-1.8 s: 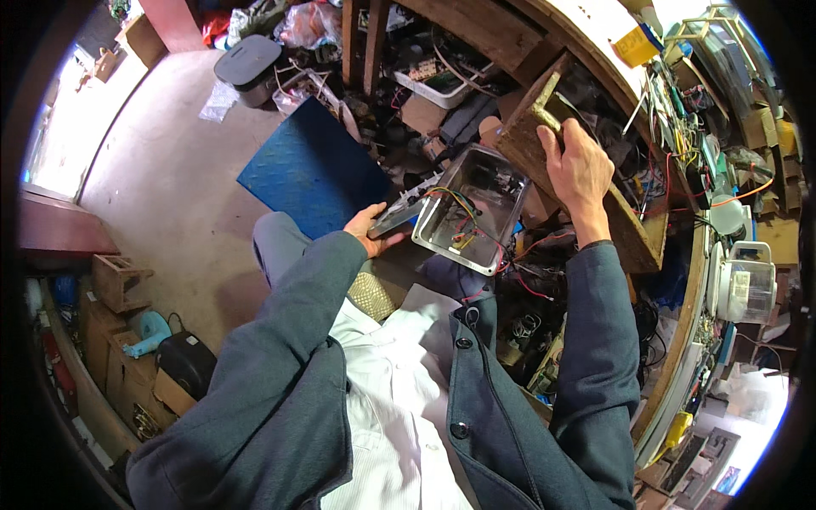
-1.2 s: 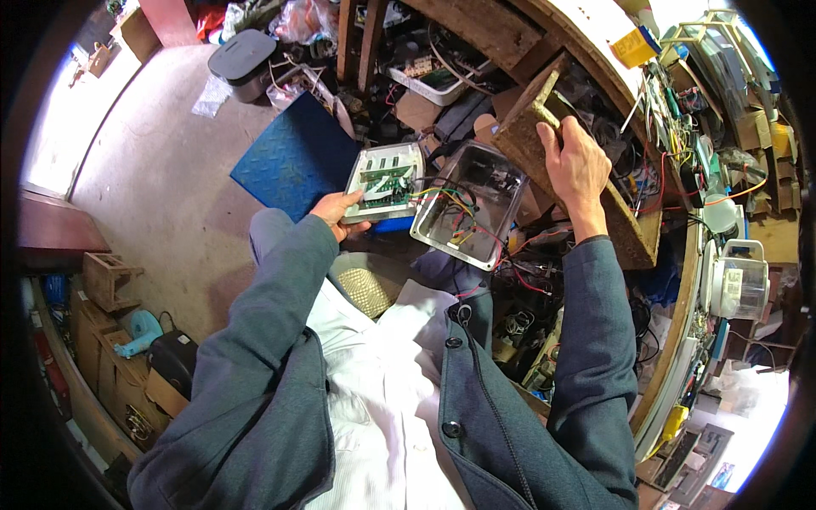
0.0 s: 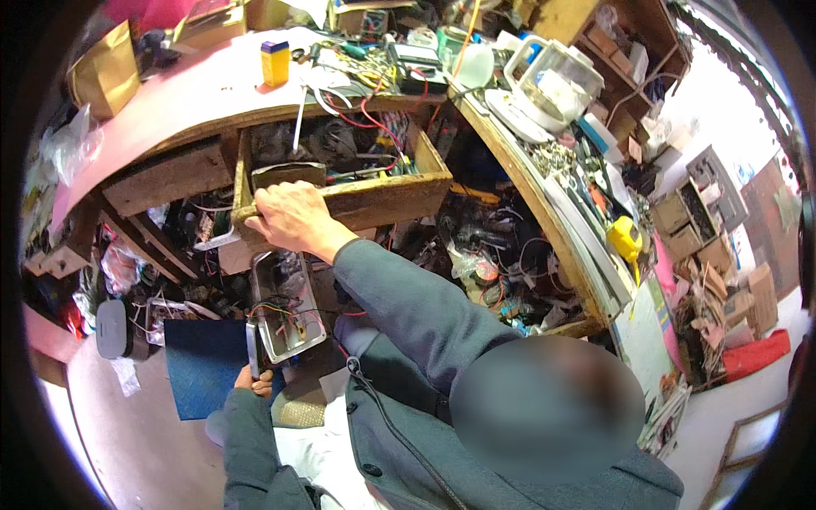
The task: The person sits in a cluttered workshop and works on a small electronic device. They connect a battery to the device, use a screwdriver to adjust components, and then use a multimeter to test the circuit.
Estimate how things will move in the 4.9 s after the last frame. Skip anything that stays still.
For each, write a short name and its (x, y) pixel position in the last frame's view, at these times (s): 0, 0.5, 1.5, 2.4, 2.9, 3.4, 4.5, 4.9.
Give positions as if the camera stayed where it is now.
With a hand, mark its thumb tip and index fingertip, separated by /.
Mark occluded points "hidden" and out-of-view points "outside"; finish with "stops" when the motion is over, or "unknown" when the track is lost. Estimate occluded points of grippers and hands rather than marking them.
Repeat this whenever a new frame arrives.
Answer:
orange power cord with plug: hidden hidden hidden hidden (431, 317) (431, 309) (451, 241) (459, 218)
left hand: (258, 360)/(263, 361) (224, 353)/(229, 366) (386, 205)/(391, 186) (390, 205)/(392, 191) (387, 256)/(394, 232) (393, 239)/(389, 231) (391, 240)/(383, 230) (389, 234)/(387, 226)
right hand: (250, 222)/(271, 210) (244, 231)/(264, 211) (398, 310)/(399, 312) (383, 305)/(385, 302) (414, 283)/(405, 262) (428, 282)/(426, 279) (446, 203)/(443, 204) (460, 151)/(464, 159)

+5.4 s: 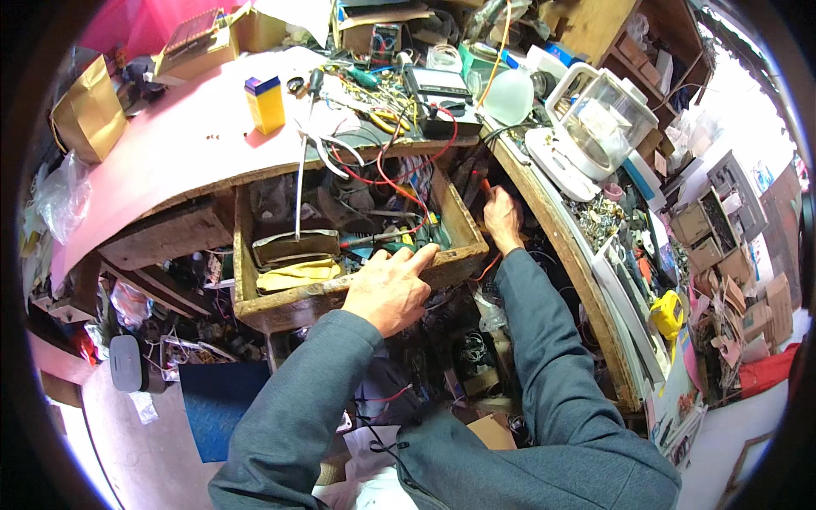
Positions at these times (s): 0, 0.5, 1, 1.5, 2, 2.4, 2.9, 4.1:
white cable piece: (329, 153) (329, 153) (329, 153) (326, 151) (370, 92) (367, 49) hidden hidden
yellow-handled pliers: (386, 122) (386, 122) (386, 122) (386, 122) (386, 122) (386, 122) (375, 125) (398, 63)
left hand: (419, 310)/(412, 300) (419, 309)/(418, 298) (421, 305)/(418, 293) (420, 300)/(418, 289) (422, 295)/(429, 277) (432, 300)/(426, 290) (426, 298)/(424, 286) (428, 289)/(427, 279)
right hand: (491, 192)/(490, 193) (490, 181)/(487, 185) (471, 165)/(469, 158) (343, 175)/(359, 151) (383, 84)/(379, 96) (374, 60)/(379, 62) (376, 116)/(381, 108) (420, 42)/(418, 45)

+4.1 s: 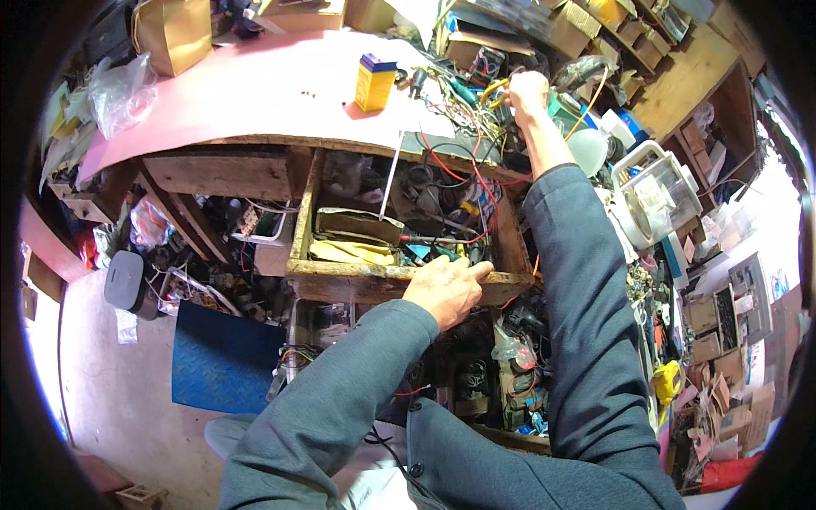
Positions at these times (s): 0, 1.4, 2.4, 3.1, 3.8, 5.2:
black analog multimeter: (532, 130) (532, 130) (532, 130) (562, 106) (579, 141) (470, 236)
grey test probe with red lead: (431, 240) (511, 215) (468, 241) (480, 260) (440, 349) (325, 436)
grey test probe with black lead: hidden (514, 219) (482, 247) (483, 264) (453, 345) (347, 443)
left hand: (466, 302)/(467, 293) (491, 281)/(473, 272) (474, 246)/(481, 236) (481, 270)/(483, 259) (432, 352)/(457, 338) (340, 455)/(350, 439)
right hand: (514, 76)/(510, 78) (534, 212)/(541, 215) (533, 123)/(538, 118) (540, 121)/(595, 83) (541, 183)/(619, 121) (501, 251)/(469, 154)

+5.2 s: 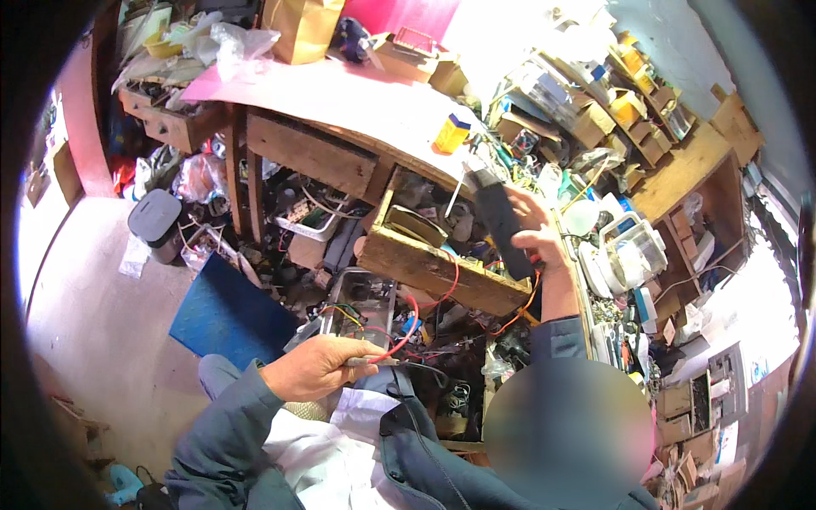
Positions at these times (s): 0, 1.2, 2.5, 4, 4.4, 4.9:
black analog multimeter: (501, 223) (422, 221) (398, 191) stops
grey test probe with red lead: (356, 362) (319, 408) (319, 415) (296, 400) stops
grey test probe with black lead: (381, 361) (330, 403) (330, 410) (303, 397) (305, 394) (313, 395)
left hand: (373, 370)/(384, 359) (338, 414)/(342, 406) (340, 420)/(345, 411) (319, 404)/(321, 398) stops
right hand: (515, 241)/(504, 186) (411, 230)/(449, 190) (391, 221)/(423, 159) (421, 227)/(423, 209) (418, 224)/(428, 217) (414, 219)/(424, 222)

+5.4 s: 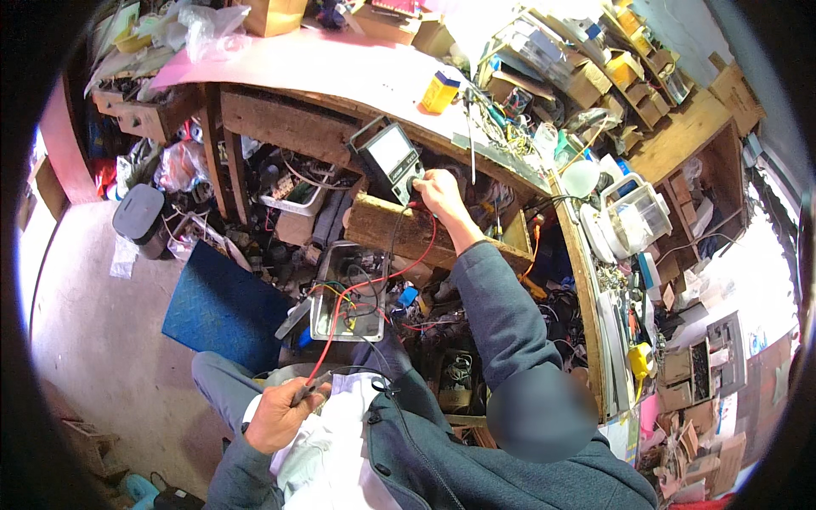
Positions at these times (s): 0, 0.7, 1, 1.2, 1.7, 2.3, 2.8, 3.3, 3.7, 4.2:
grey test probe with red lead: (300, 395) (299, 383) (340, 387) (352, 391) (302, 367) (302, 352) (303, 352) (303, 352) (305, 342) (316, 328)
grey test probe with black lead: (311, 388) (311, 369) (354, 381) (369, 384) (413, 327) (399, 360) (386, 359) (386, 357) (414, 339) (396, 334)
left hand: (321, 397)/(325, 389) (317, 384)/(318, 378) (354, 391)/(354, 380) (357, 403)/(352, 391) (310, 370)/(302, 352) (317, 347)/(331, 337) (314, 348)/(327, 339) (315, 349)/(327, 339) (319, 345)/(323, 334) (329, 332)/(332, 329)
right hand: (413, 183)/(417, 186) (379, 368)/(366, 349) (370, 409)/(336, 374) (360, 398)/(348, 385) (405, 327)/(411, 319) (376, 355)/(372, 343) (366, 355)/(363, 342) (368, 354)/(366, 342) (388, 334)/(391, 327) (371, 332)/(379, 331)

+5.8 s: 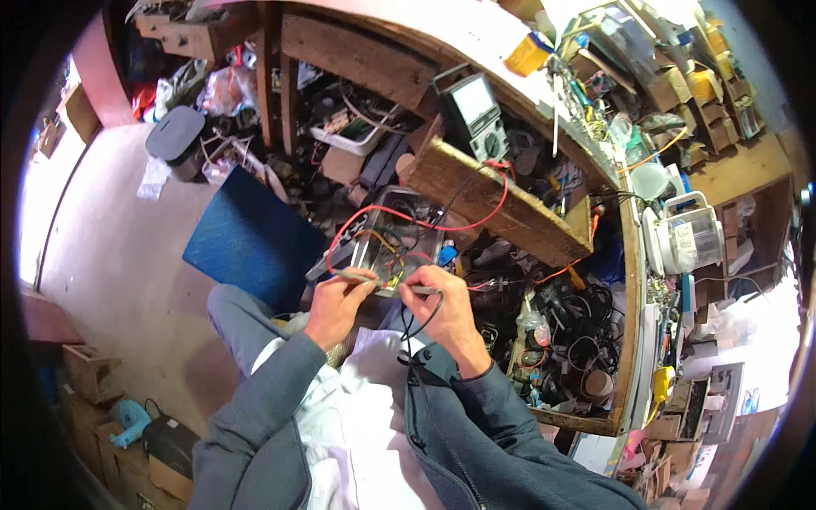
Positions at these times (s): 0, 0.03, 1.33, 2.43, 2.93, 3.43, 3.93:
grey test probe with red lead: (360, 278) (359, 277) (357, 273) (354, 272) (369, 271) (383, 267) (399, 260)
left hand: (371, 283)/(374, 279) (371, 283)/(374, 279) (369, 280)/(374, 276) (366, 278)/(371, 274) (377, 281)/(381, 275) (382, 281)/(385, 270) (383, 300)/(382, 279)
right hand: (406, 289)/(414, 286) (406, 289)/(414, 285) (410, 281)/(416, 280) (407, 284)/(416, 281) (406, 286)/(414, 282) (391, 286)/(397, 274) (396, 273)/(404, 267)

